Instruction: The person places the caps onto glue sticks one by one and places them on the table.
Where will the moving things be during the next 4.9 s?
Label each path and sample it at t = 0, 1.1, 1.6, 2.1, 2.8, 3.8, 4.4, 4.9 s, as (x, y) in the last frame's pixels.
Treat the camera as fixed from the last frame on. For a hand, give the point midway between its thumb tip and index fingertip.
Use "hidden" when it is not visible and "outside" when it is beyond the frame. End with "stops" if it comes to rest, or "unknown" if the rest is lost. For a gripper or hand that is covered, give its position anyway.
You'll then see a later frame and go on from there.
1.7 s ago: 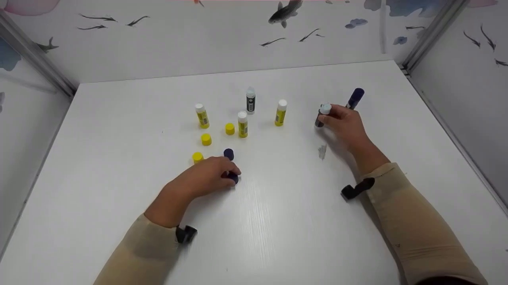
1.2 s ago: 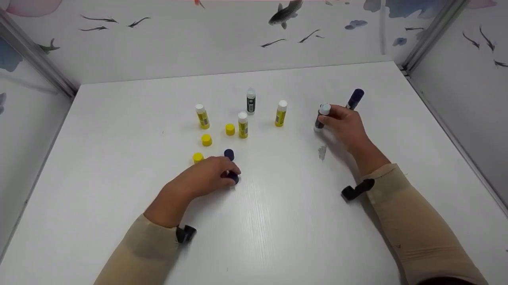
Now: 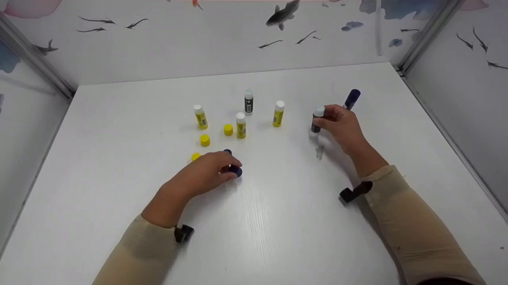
dark blue glue stick: (317, 120) (310, 122) (305, 124) (298, 128) (293, 135) (286, 142) (285, 143) (286, 146)
dark blue cap: (236, 171) (241, 163) (245, 157) (247, 149) (257, 138) (263, 138) (266, 140) (268, 144)
left hand: (242, 173) (246, 166) (249, 161) (252, 153) (263, 142) (268, 143) (270, 146) (272, 149)
right hand: (318, 118) (310, 119) (304, 121) (297, 126) (290, 133) (281, 144) (279, 148) (278, 150)

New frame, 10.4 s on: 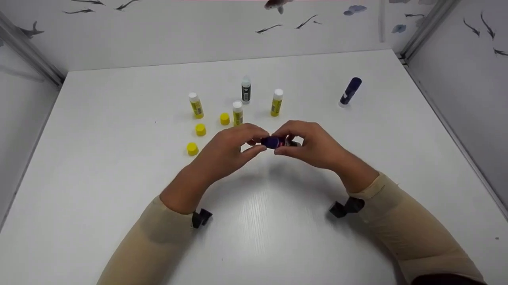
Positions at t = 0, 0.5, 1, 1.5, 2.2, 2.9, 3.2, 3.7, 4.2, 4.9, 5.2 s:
dark blue glue stick: (287, 142) (286, 141) (288, 137) (289, 133) (301, 113) (322, 100) (325, 96) stops
dark blue cap: (271, 142) (270, 139) (272, 135) (275, 130) (293, 107) (324, 84) (330, 82) (333, 84) stops
left hand: (272, 146) (251, 138) (236, 136) (223, 133) (212, 128) (209, 132) (209, 133) (207, 137) (208, 140) (206, 147) (203, 151)
right hand: (278, 149) (278, 147) (280, 143) (283, 136) (298, 115) (322, 94) (327, 92) (331, 92) (331, 96) stops

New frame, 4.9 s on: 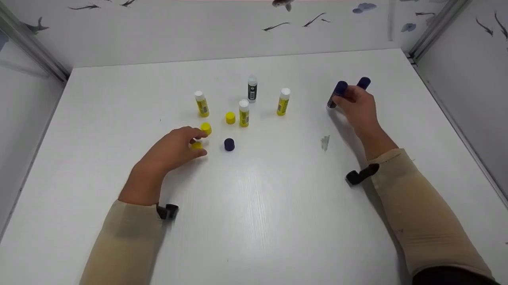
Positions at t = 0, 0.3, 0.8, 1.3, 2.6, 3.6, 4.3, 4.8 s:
right hand: (338, 97) (340, 99) (345, 101) (344, 105) (307, 96) (289, 98) (285, 100) (285, 102)

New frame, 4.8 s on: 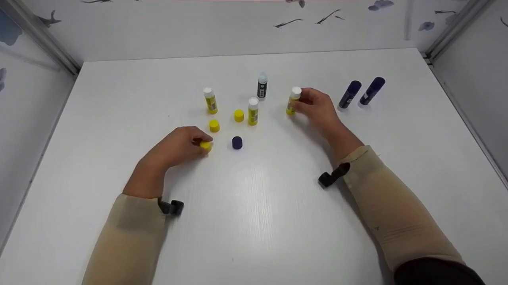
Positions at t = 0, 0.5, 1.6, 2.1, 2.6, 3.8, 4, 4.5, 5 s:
yellow glue stick: (294, 101) (293, 101) (295, 103) (298, 107) (298, 109) (298, 118) (297, 119) (294, 124) (294, 125)
yellow cap: (206, 146) (205, 146) (206, 146) (205, 146) (206, 146) (216, 132) (218, 131) (221, 131) (225, 132)
left hand: (213, 148) (213, 148) (213, 148) (213, 148) (213, 148) (222, 135) (224, 135) (228, 135) (231, 136)
right hand: (295, 101) (295, 101) (298, 101) (300, 106) (300, 108) (299, 116) (297, 118) (293, 123) (291, 124)

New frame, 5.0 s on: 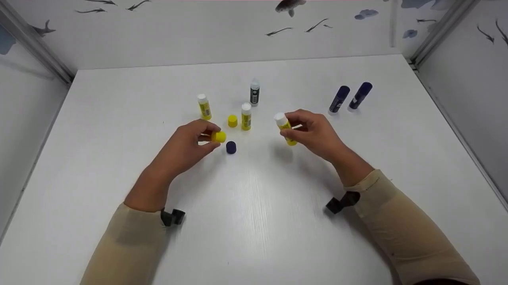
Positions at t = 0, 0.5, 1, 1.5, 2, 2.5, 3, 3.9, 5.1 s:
yellow glue stick: (286, 129) (283, 132) (280, 136) (277, 139) (274, 144) (270, 146) (269, 150) (270, 153) (272, 154)
yellow cap: (219, 137) (222, 136) (226, 137) (230, 136) (237, 138) (244, 142) (248, 143) (251, 149) (255, 152)
left hand: (225, 141) (228, 140) (230, 141) (235, 141) (241, 143) (247, 146) (251, 148) (254, 153) (258, 157)
right hand: (283, 129) (281, 131) (276, 136) (274, 140) (271, 144) (267, 148) (264, 153) (264, 156) (264, 158)

